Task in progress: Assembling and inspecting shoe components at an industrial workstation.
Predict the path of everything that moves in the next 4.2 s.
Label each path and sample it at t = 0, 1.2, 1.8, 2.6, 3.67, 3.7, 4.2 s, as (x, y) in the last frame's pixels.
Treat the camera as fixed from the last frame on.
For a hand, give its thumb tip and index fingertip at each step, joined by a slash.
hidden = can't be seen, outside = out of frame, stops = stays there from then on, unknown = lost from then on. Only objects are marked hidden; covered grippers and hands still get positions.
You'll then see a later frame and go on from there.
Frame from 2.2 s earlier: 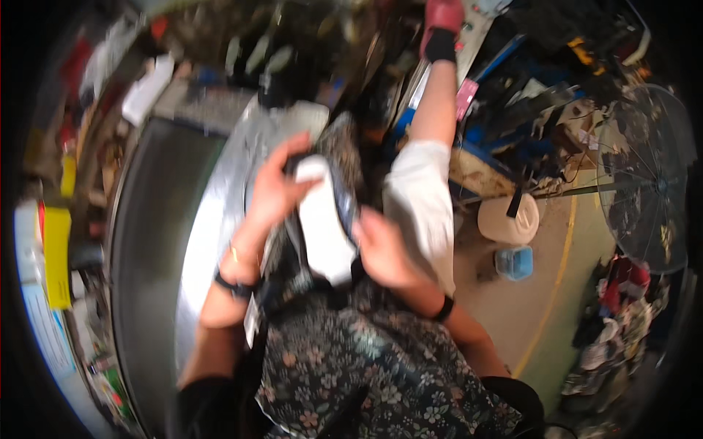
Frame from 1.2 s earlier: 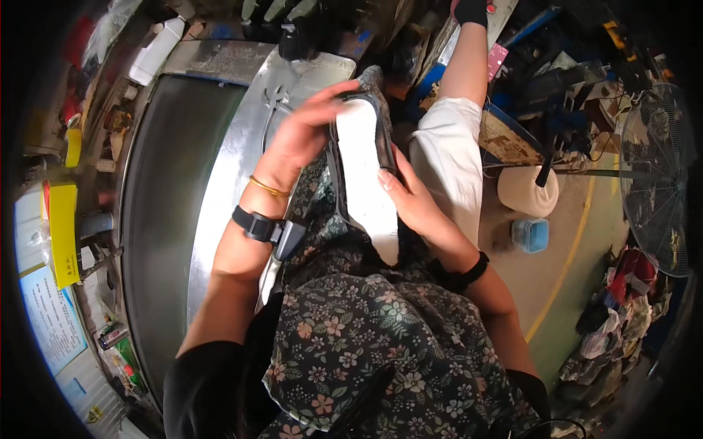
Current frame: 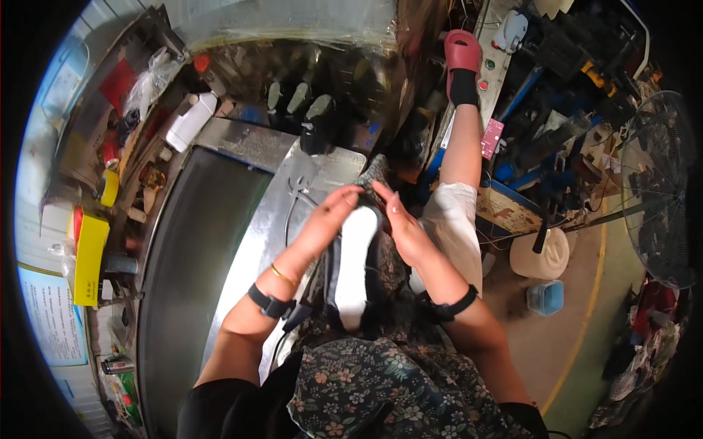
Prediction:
black shoe on a last with white insole: (356, 263) (272, 248) (242, 111) stops
left hand: (348, 193)/(361, 189) (257, 203)/(263, 197) (237, 123)/(227, 108) (381, 270)/(383, 255) (382, 264)/(384, 252) (384, 265)/(387, 252) (383, 212)/(393, 193)
right hand: (381, 206)/(373, 190) (388, 252)/(374, 231) (456, 220)/(453, 216) (433, 214)/(431, 209) (422, 266)/(419, 258) (419, 268)/(415, 258) (352, 339)/(306, 299)

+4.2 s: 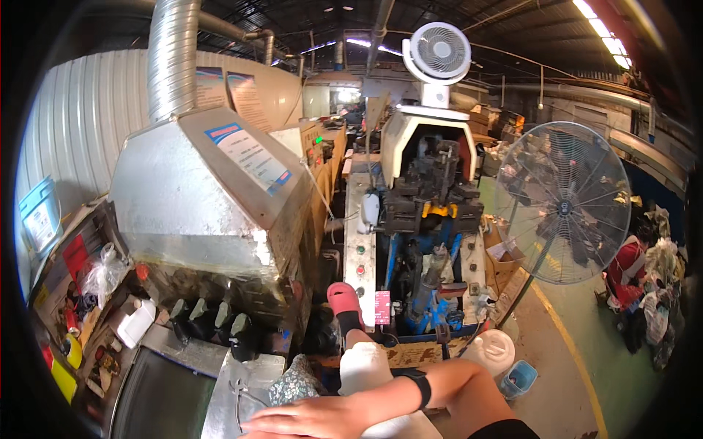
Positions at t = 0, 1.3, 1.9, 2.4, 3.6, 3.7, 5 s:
black shoe on a last with white insole: hidden outside outside outside outside outside (225, 419)
left hand: (292, 386)/(295, 374) (279, 362)/(270, 350) (294, 378)/(272, 354) (308, 392)/(301, 357) (210, 423)/(195, 408) outside/(160, 431) (246, 390)/(259, 385)
right hand: outside/(254, 431) (256, 357)/(261, 348) (240, 352)/(249, 371) (246, 355)/(247, 377) (278, 376)/(270, 367) (281, 378)/(272, 369) (277, 394)/(275, 376)

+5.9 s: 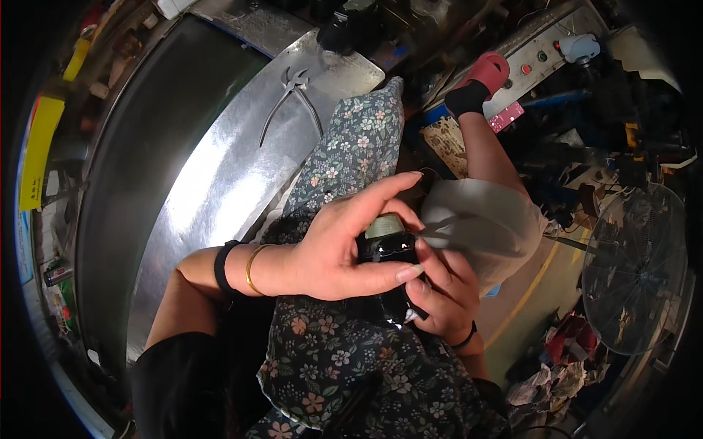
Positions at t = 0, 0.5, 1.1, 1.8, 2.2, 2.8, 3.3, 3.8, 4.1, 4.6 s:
black shoe on a last with white insole: (388, 263) (359, 189) (359, 186) (386, 185) (375, 182) (356, 186) (355, 337) (427, 254) (646, 196) (635, 189)
left hand: (403, 273)/(414, 173) (389, 151)/(390, 111) (365, 157)/(359, 126) (330, 115)/(347, 122) (322, 125)/(309, 151) (296, 153)/(309, 161) (346, 120)/(361, 129) (302, 133)/(309, 125) (326, 194)/(329, 181) (327, 184)/(329, 175)
right hand: (404, 281)/(402, 276) (374, 192)/(371, 191) (366, 178)/(371, 183) (371, 185)/(376, 167) (353, 173)/(370, 156) (348, 175)/(368, 148) (360, 203)/(385, 134) (378, 225)/(394, 169) (587, 209)/(615, 191) (607, 193)/(623, 178)

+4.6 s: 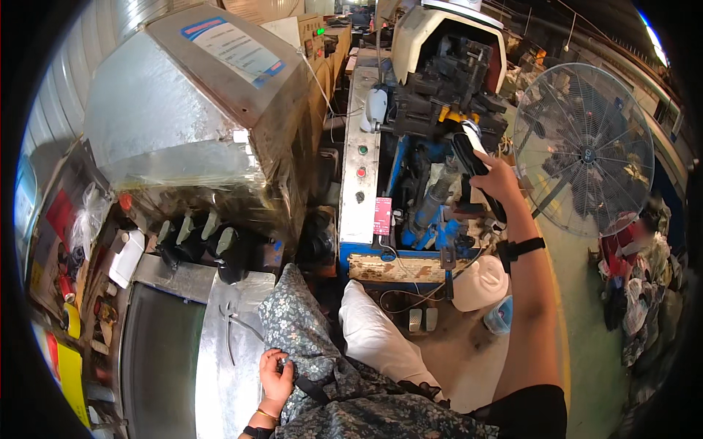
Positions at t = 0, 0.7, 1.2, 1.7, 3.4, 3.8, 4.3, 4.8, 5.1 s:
black shoe on a last with white insole: (475, 157) (461, 154) (458, 136) (463, 135) (462, 132) (461, 138) (464, 164) (277, 357) (279, 377)
left hand: (289, 364)/(286, 358) (287, 362)/(284, 356) (288, 364)/(284, 360) (289, 362)/(285, 358) (290, 362)/(287, 357) (289, 363)/(286, 358) (293, 356)/(290, 350) (228, 316)/(257, 313) (238, 332)/(267, 323)
right hand: (473, 183)/(475, 153) (451, 185)/(457, 155) (451, 160)/(456, 133) (455, 152)/(459, 124) (454, 138)/(468, 118) (450, 156)/(469, 130) (450, 206)/(464, 171) (305, 380)/(286, 341) (257, 332)/(241, 315)

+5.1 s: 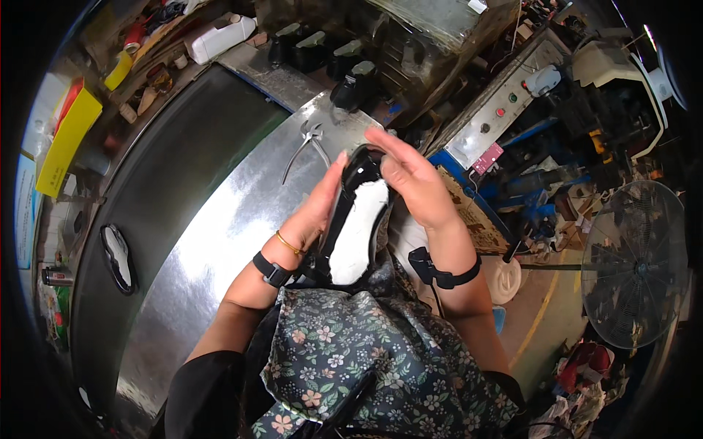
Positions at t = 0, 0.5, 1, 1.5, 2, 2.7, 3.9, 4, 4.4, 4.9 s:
black shoe on a last with white insole: (357, 222) (406, 264) (411, 81) (423, 45) hidden hidden hidden hidden hidden hidden
black shoe on a last with white insole: (118, 258) (118, 258) (118, 258) (118, 258) (118, 258) (118, 258) (118, 258) (118, 258) (118, 258) (180, 183)
left hand: (342, 150)/(377, 161) (428, 212)/(433, 194) (353, 106)/(335, 81) (355, 116)/(343, 92) (354, 115)/(343, 90) (351, 110)/(337, 82) (288, 114)/(299, 82) (240, 167)/(239, 138) (158, 253)/(135, 250) (178, 210)/(183, 210)
right hand: (395, 158)/(376, 133) (462, 262)/(444, 245) (457, 86)/(441, 85) (439, 42)/(430, 36) (395, 56)/(396, 47) (352, 200)/(347, 186) (354, 196)/(349, 185) (354, 197)/(348, 187) (355, 195)/(350, 186) (347, 177)/(347, 158)

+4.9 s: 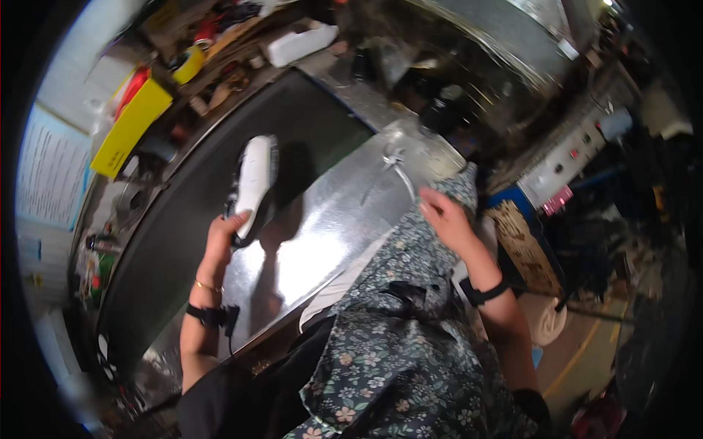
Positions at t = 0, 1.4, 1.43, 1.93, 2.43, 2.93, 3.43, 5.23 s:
black shoe on a last with white insole: (253, 187) (446, 260) (448, 261) (447, 262) (424, 237) (426, 248) (438, 259) (457, 119)
left hand: (248, 214)/(253, 214) (457, 226)/(457, 203) (459, 224)/(459, 202) (459, 218)/(459, 195) (429, 192)/(410, 189) (426, 170)/(447, 182) (460, 214)/(468, 204) (395, 197)/(396, 172)
right hand: (424, 208)/(425, 188) (471, 239)/(451, 240) (466, 240)/(453, 240) (452, 259)/(458, 242) (435, 227)/(456, 214) (434, 253)/(455, 229) (473, 205)/(459, 200) (405, 257)/(401, 250)

